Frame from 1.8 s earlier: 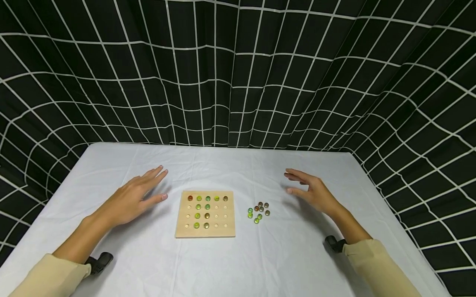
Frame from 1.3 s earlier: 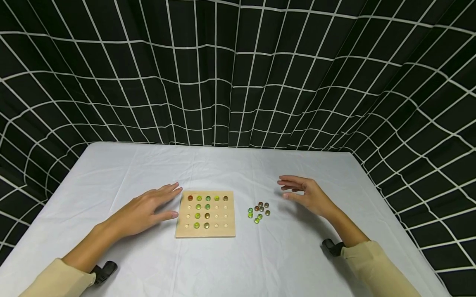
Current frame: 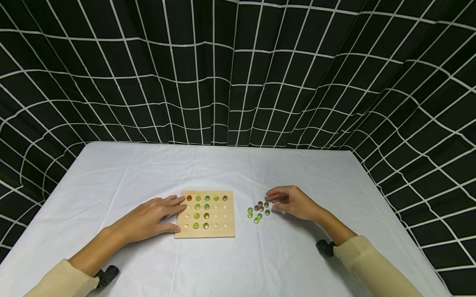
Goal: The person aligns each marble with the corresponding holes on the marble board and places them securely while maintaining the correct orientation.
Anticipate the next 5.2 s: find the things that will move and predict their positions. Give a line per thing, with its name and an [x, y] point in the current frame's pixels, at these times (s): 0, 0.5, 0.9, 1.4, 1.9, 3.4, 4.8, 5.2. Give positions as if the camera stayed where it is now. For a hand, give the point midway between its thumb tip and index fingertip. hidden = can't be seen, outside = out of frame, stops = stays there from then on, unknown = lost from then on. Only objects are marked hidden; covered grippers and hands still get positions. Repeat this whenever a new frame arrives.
brown glass marble: [266, 204] [266, 204] [266, 204] [265, 203] [252, 203] [225, 207] stops
right hand: [273, 202] [270, 203] [270, 203] [269, 200] [255, 199] [229, 205] [272, 208] [271, 211]

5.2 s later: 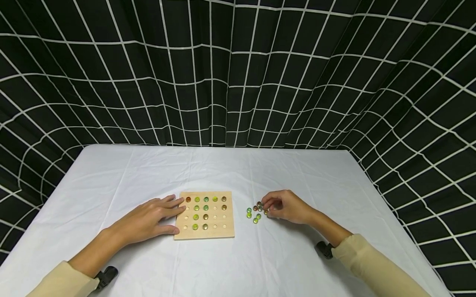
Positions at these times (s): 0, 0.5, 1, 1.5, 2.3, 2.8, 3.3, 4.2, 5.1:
amber glass marble: [266, 212] [265, 208] [252, 203] [235, 208] [224, 216] stops
reddish-brown glass marble: [259, 203] [259, 203] [259, 203] [259, 203] [259, 203] [259, 203] [259, 203] [258, 203] [237, 202]
right hand: [269, 211] [270, 207] [256, 200] [239, 206] [227, 215] [243, 201] [264, 200] [262, 201] [241, 202]

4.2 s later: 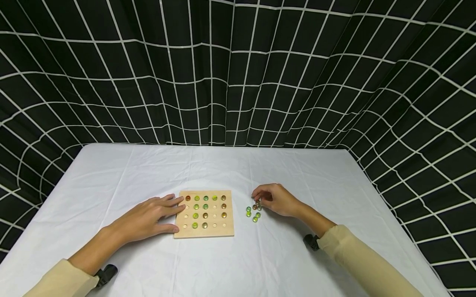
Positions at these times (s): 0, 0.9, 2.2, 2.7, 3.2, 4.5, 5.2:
reddish-brown glass marble: [257, 202] [237, 201] [224, 224] stops
smoky glass marble: [260, 207] [260, 207] [260, 207] [260, 207] [260, 207] [256, 201] [234, 207]
right hand: [261, 200] [240, 201] [228, 222] [241, 203] [259, 201] [260, 201] [238, 203]

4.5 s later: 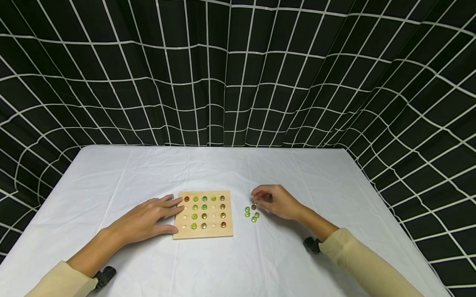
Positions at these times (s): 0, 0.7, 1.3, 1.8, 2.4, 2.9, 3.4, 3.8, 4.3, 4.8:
smoky glass marble: [254, 200] [233, 207] [217, 213] [214, 221] [213, 225] stops
right hand: [258, 201] [236, 204] [221, 213] [217, 220] [217, 220] [243, 205] [258, 205] [257, 206] [256, 206] [253, 205]

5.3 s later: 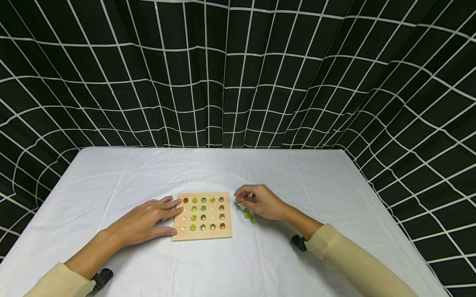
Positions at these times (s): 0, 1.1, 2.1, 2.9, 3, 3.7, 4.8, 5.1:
copper-brown glass marble: [239, 200] [216, 213] [212, 217] stops
light green glass marble: [255, 216] [255, 216] [255, 216] [255, 216] [255, 216] [256, 216] [246, 206] [237, 204]
right hand: [242, 201] [219, 210] [219, 208] [251, 204] [252, 205] [258, 214] [250, 203] [240, 201]

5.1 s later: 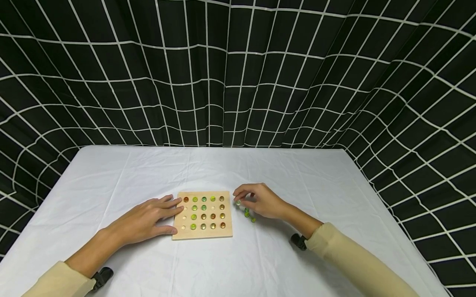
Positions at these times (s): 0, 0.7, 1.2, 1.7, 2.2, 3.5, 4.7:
light green glass marble: [238, 204] [219, 201] [212, 205] [212, 206] [209, 204] [209, 200] [212, 206]
right hand: [241, 201] [222, 200] [216, 205] [215, 204] [225, 199] [211, 198] [214, 204]

